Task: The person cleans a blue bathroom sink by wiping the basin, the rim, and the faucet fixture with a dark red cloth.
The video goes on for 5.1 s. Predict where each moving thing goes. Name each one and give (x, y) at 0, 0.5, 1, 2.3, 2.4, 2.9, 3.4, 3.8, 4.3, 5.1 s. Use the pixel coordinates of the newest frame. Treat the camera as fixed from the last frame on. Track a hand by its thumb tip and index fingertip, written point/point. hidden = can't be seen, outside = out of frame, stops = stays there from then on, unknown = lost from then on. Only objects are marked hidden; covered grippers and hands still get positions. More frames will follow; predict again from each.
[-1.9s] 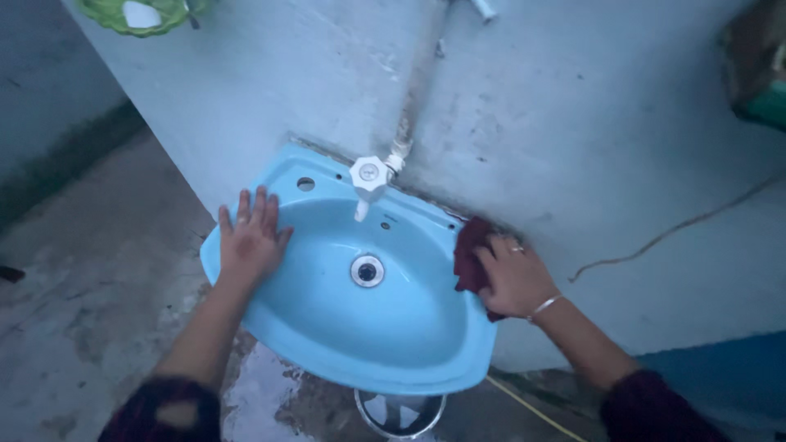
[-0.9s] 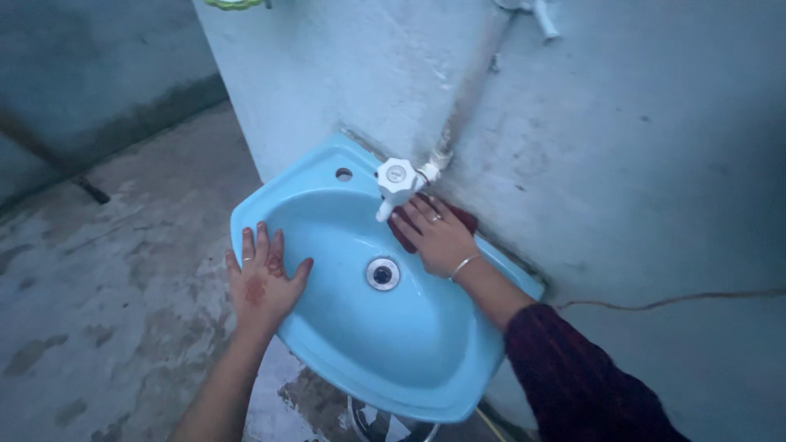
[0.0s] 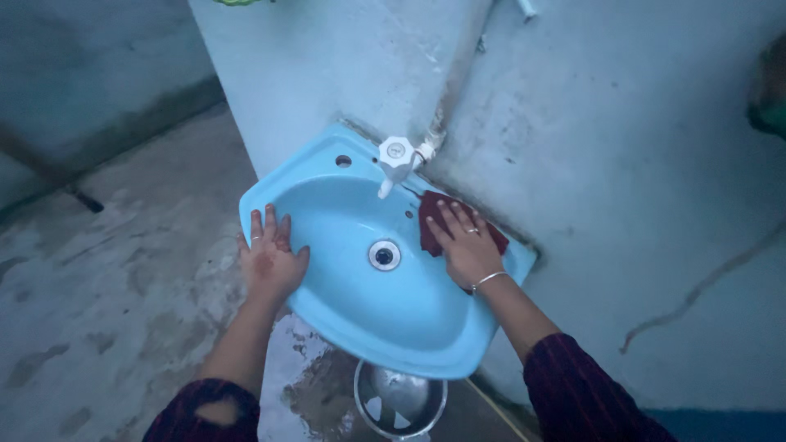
dark red cloth: (452, 230) (472, 282) (447, 319) (478, 287) (474, 295) (456, 240) (430, 210) (474, 264) (472, 271) (358, 179)
right hand: (449, 251)/(430, 219) (453, 304)/(455, 265) (418, 320)/(430, 318) (448, 307)/(456, 286) (452, 302)/(460, 277) (439, 262)/(432, 222) (428, 233)/(405, 203) (459, 295)/(471, 248) (462, 295)/(457, 248) (370, 201)/(349, 168)

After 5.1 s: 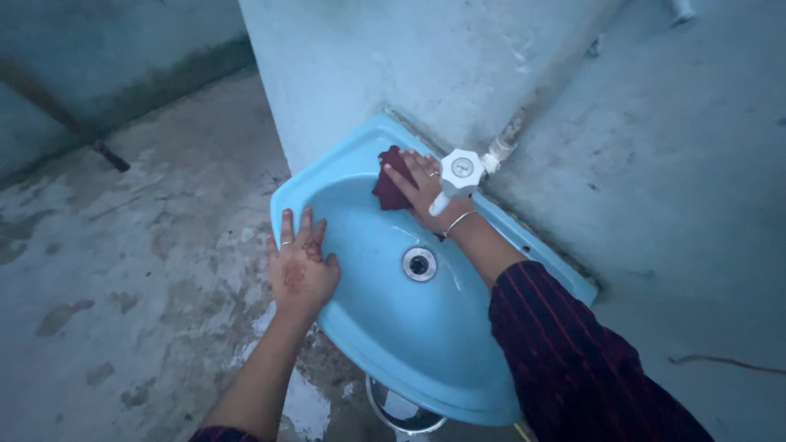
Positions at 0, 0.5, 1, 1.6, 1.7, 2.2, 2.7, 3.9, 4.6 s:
dark red cloth: (399, 182) (471, 228) (525, 301) (531, 303) (535, 298) (518, 329) (426, 340) (409, 341) (432, 224)
left hand: (333, 259)/(323, 222) (332, 255)/(323, 221) (345, 251)/(332, 218) (343, 247)/(332, 218) (340, 248)/(331, 218) (334, 250)/(331, 219) (334, 198)/(331, 170) (315, 195)/(338, 176) (316, 197)/(342, 185)
right hand: (410, 207)/(390, 169) (471, 255)/(447, 215) (502, 321)/(533, 277) (504, 304)/(550, 275) (504, 296)/(553, 269) (487, 340)/(499, 298) (412, 330)/(417, 323) (407, 352)/(403, 337) (441, 225)/(469, 229)

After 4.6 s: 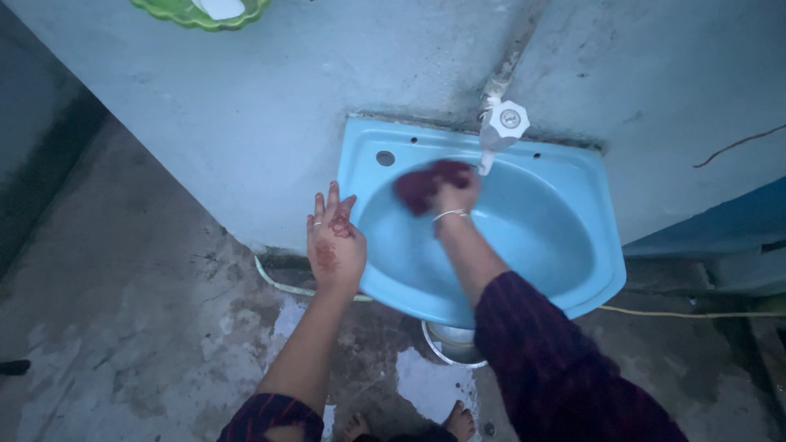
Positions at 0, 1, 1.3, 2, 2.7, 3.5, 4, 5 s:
dark red cloth: (427, 185) (387, 239) (455, 271) (422, 235) (450, 275) (404, 258) (441, 267) (388, 262)
left hand: (342, 224)/(355, 199) (339, 223)/(352, 200) (338, 225)/(353, 202) (343, 225)/(355, 202) (359, 220)/(352, 202) (354, 218)/(346, 198) (357, 219)/(350, 200) (352, 226)/(331, 190)
right hand: (437, 181)/(460, 169) (394, 258)/(384, 244) (453, 264)/(436, 257) (433, 251)/(418, 236) (459, 281)/(444, 274) (409, 266)/(389, 248) (453, 274)/(427, 269) (385, 269)/(377, 258)

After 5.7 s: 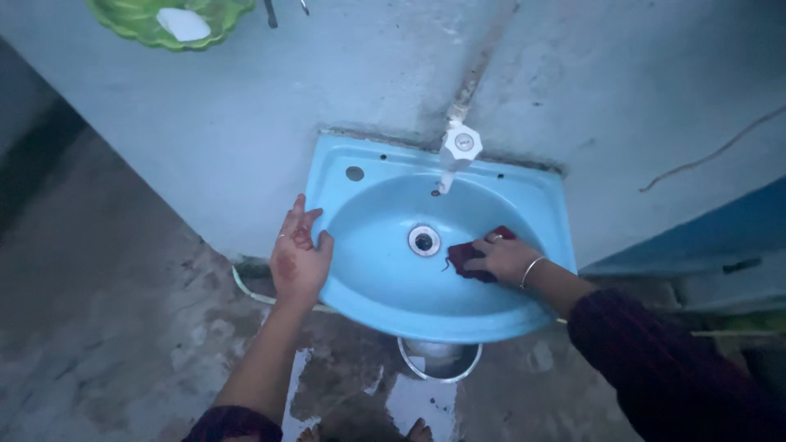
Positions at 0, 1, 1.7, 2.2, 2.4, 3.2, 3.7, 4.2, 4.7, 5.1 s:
dark red cloth: (479, 255) (464, 234) (364, 269) (441, 286) (467, 273) (361, 240) (439, 214) (363, 237) (409, 290) (487, 273)
right hand: (489, 275)/(467, 272) (469, 257)/(456, 235) (357, 269)/(350, 249) (438, 289)/(429, 280) (466, 286)/(459, 265) (364, 215)/(365, 214) (438, 194)/(447, 199) (358, 240)/(373, 211) (414, 303)/(397, 285) (485, 281)/(484, 260)

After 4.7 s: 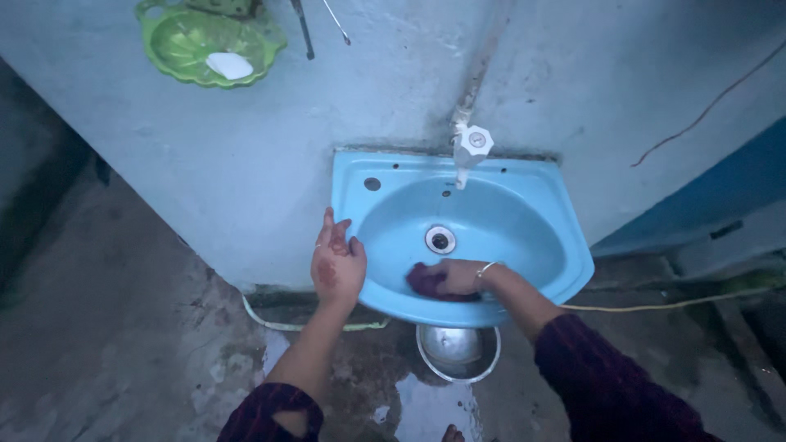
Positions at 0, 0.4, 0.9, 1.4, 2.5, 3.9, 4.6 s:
dark red cloth: (434, 282) (501, 259) (427, 241) (412, 271) (381, 269) (477, 244) (405, 271)
left hand: (354, 240)/(328, 208) (354, 242)/(326, 207) (356, 240)/(330, 206) (359, 234)/(333, 203) (338, 242)/(342, 215) (343, 235)/(331, 208) (343, 237)/(331, 208)
right hand: (441, 293)/(421, 280) (500, 266)/(495, 248) (425, 239)/(426, 221) (428, 285)/(399, 267) (368, 253)/(372, 269) (481, 257)/(467, 236) (395, 273)/(391, 252)

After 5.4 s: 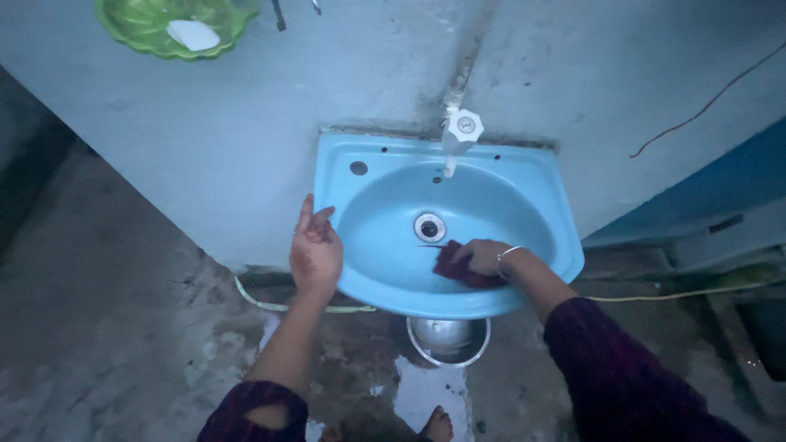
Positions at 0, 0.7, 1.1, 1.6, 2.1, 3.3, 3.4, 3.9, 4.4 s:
dark red cloth: (464, 265) (439, 265) (363, 245) (393, 269) (489, 250) (461, 268) (490, 259) (390, 265) (444, 263)
left hand: (324, 224)/(310, 196) (329, 220)/(315, 194) (324, 225)/(316, 199) (322, 227)/(311, 197) (324, 224)/(312, 197) (322, 227)/(314, 200) (323, 230)/(311, 202) (322, 228)/(313, 202) (322, 225)/(326, 210)
right hand: (474, 270)/(450, 264) (431, 270)/(423, 253) (366, 223)/(364, 221) (389, 265)/(375, 254) (492, 253)/(479, 241) (464, 272)/(450, 274) (492, 263)/(486, 262) (378, 265)/(374, 251) (448, 273)/(431, 259)

